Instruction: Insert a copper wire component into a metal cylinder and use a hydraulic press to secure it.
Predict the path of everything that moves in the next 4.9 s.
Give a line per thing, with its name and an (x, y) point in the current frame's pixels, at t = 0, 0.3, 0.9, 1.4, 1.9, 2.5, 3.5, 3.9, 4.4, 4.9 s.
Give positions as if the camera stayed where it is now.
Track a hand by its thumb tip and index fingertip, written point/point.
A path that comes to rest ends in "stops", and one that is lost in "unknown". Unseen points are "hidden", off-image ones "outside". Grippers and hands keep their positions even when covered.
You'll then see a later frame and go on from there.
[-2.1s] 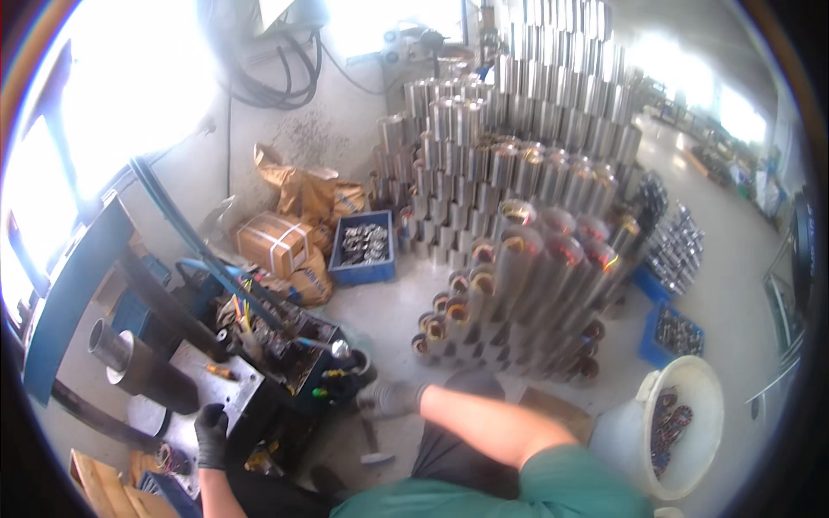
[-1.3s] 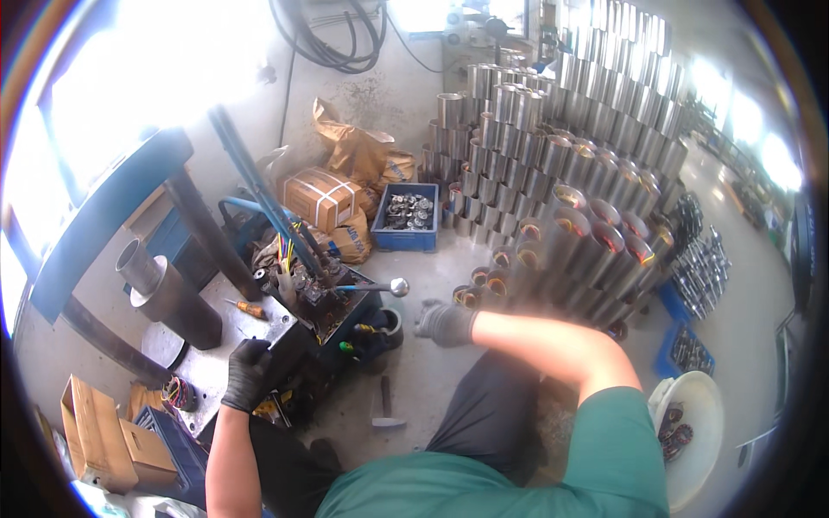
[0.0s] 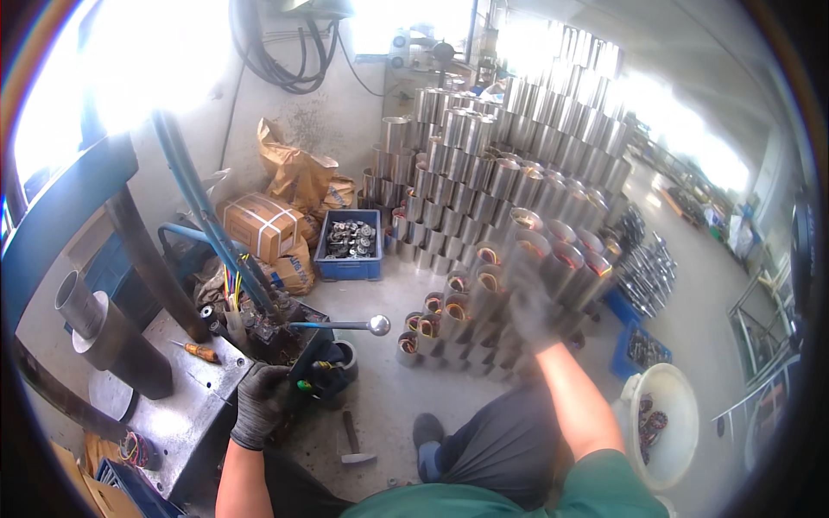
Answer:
left hand: (287, 384)/(289, 373) (286, 384)/(287, 373) (280, 383)/(282, 373) (273, 381)/(272, 372) (282, 378)/(282, 369) (248, 403)/(247, 393) (228, 413)/(228, 405) (232, 411)/(232, 401) (221, 420)/(222, 412) (218, 423)/(219, 415)
right hand: (522, 292)/(518, 280) (553, 286)/(558, 269) (538, 292)/(538, 277) (504, 320)/(504, 313) (531, 333)/(533, 327) (548, 350)/(551, 340) (517, 363)/(519, 356) (502, 358)/(503, 350) (446, 352)/(446, 346) (425, 362)/(424, 350)

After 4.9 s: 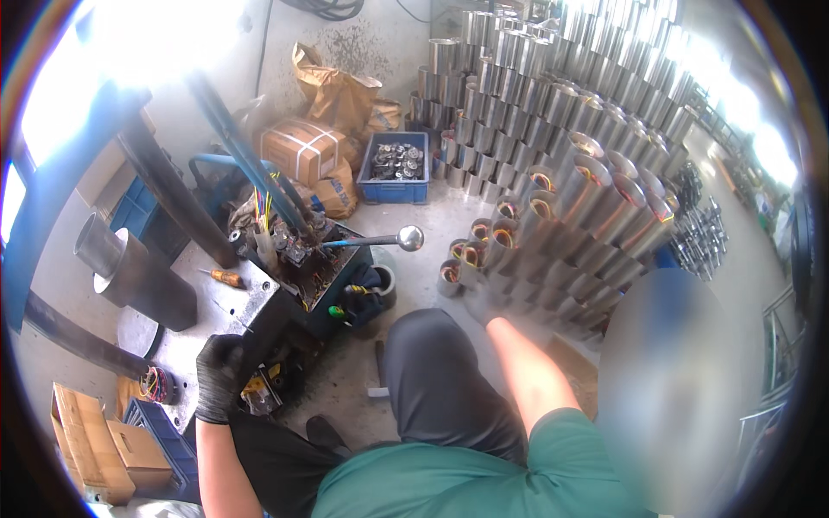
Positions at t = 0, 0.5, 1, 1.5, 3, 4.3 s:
left hand: (238, 352)/(239, 344) (246, 352)/(239, 347) (240, 350)/(239, 343) (239, 350)/(236, 343) (249, 355)/(251, 344) (252, 358)/(257, 347)
right hand: (465, 294)/(466, 281) (508, 318)/(510, 307) (547, 330)/(551, 317) (552, 338)/(554, 324) (581, 353)/(587, 338) (571, 335)/(576, 335)

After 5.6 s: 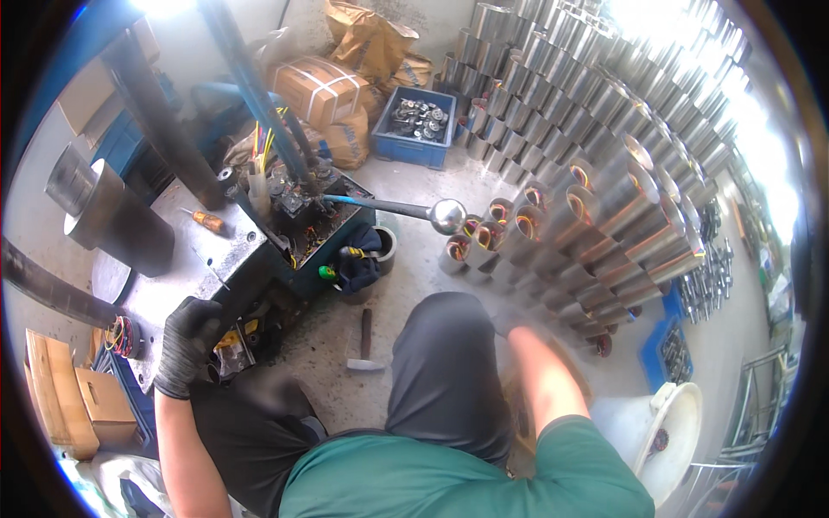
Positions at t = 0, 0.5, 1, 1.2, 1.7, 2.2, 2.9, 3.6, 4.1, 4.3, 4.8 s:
copper wire stator with colored leads: (127, 338) (127, 338) (127, 338) (127, 338) (137, 329) (213, 290) (234, 292) (227, 302) (236, 299) (225, 298) (235, 300)
left hand: (223, 321)/(227, 307) (225, 323)/(225, 310) (238, 322)/(239, 307) (222, 310)/(219, 291) (173, 311)/(147, 306) (245, 305)/(234, 273) (281, 286)/(264, 265) (285, 300)/(267, 265) (290, 285)/(272, 263) (289, 287)/(263, 249) (307, 323)/(284, 280)
right hand: (505, 318)/(511, 312) (483, 296)/(484, 295) (461, 290)/(461, 287) (432, 274)/(439, 264) (398, 317)/(395, 304) (272, 268)/(263, 271) (303, 252)/(286, 251) (295, 282)/(290, 261) (281, 320)/(283, 257) (285, 289)/(283, 254) (311, 257)/(291, 266)

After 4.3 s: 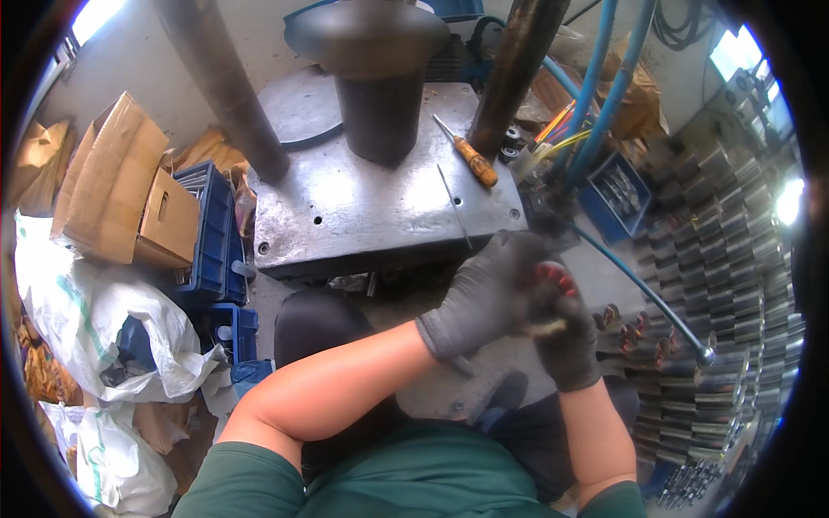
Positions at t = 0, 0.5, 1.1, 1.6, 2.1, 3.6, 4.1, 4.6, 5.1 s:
copper wire stator with colored leads: (551, 295) (558, 304) (547, 289) (542, 296) (538, 293) (415, 211) (428, 221) (440, 214) (439, 213)
orange-handled screwdriver: (471, 157) (471, 157) (471, 157) (471, 157) (471, 157) (466, 152) (516, 242) (468, 276) (473, 274)
left hand: (546, 297)/(543, 246) (540, 338)/(560, 295) (535, 320)/(539, 286) (523, 325)/(532, 296) (516, 323)/(526, 297) (419, 227)/(411, 178) (432, 236)/(440, 176) (433, 232)/(429, 180) (424, 232)/(429, 181)
right hand: (560, 305)/(544, 258) (596, 297)/(549, 276) (559, 290)/(560, 265) (537, 297)/(540, 270) (534, 299)/(539, 266) (484, 179)/(490, 161) (532, 253)/(529, 223) (499, 294)/(496, 258) (502, 288)/(503, 253)

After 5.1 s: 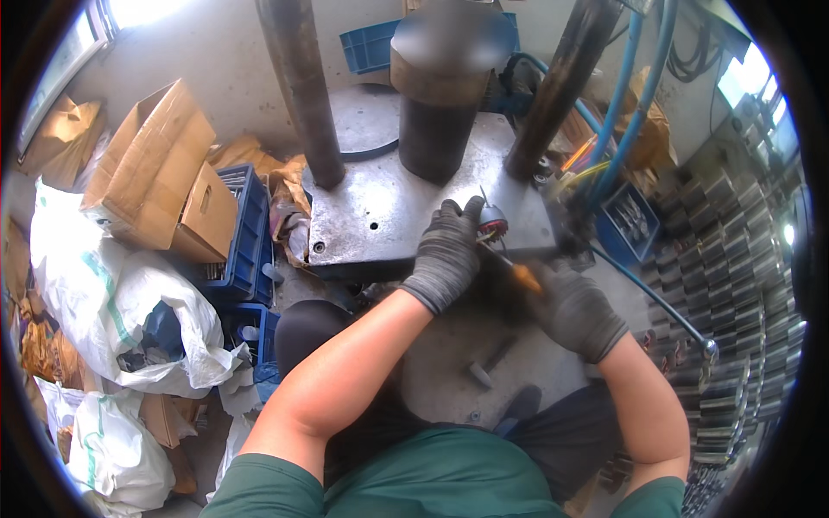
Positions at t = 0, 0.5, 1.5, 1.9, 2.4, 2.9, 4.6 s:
copper wire stator with colored leads: (490, 225) (489, 224) (477, 219) (468, 222) (442, 216) (424, 212) outside
orange-handled screwdriver: (522, 275) (519, 273) (489, 245) (526, 281) (513, 191) stops
blue press lever with ball knob: (662, 302) (662, 302) (662, 302) (662, 302) (662, 302) (662, 288) (679, 231)
left hand: (468, 245)/(475, 199) (478, 246)/(473, 199) (482, 248)/(468, 192) (470, 249)/(460, 190) (452, 236)/(432, 195) (436, 227)/(422, 207) (462, 5)/outside
right hand: (538, 293)/(539, 264) (534, 287)/(527, 261) (493, 261)/(489, 253) (538, 286)/(530, 271) (563, 244)/(564, 226) (700, 299)/(713, 287) (713, 227)/(715, 217)

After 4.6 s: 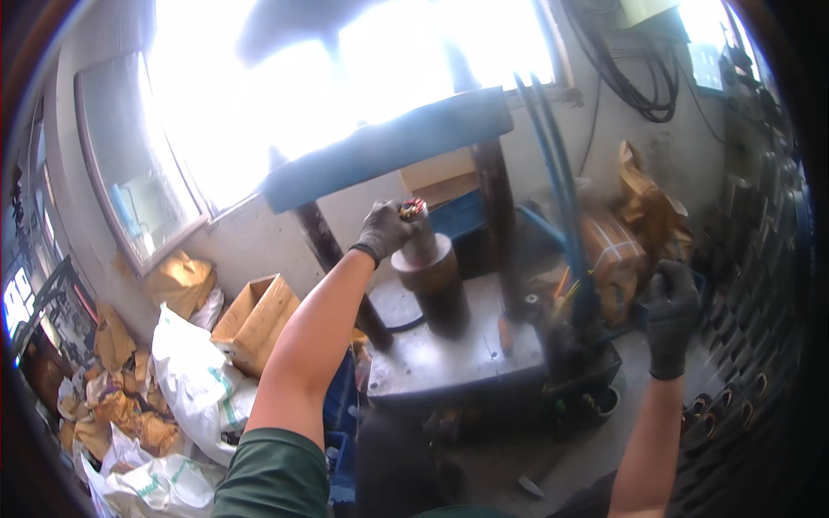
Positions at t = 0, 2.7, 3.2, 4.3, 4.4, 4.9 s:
shiny steel cylinder sleeve: hidden (393, 494) (392, 506) (351, 440) (344, 424) (356, 346)
blue press lever with ball knob: (641, 302) hidden (646, 349) (657, 350) (666, 354) (648, 296)
left hand: (422, 219)/(405, 214) (384, 501)/(384, 495) (380, 506)/(382, 500) (338, 447)/(336, 443) (316, 433)/(322, 426) (338, 351)/(366, 332)
right hand: (663, 278)/(663, 267) (666, 374)/(665, 355) (675, 365)/(677, 339) (690, 355)/(690, 330) (709, 341)/(709, 322) (669, 280)/(679, 249)

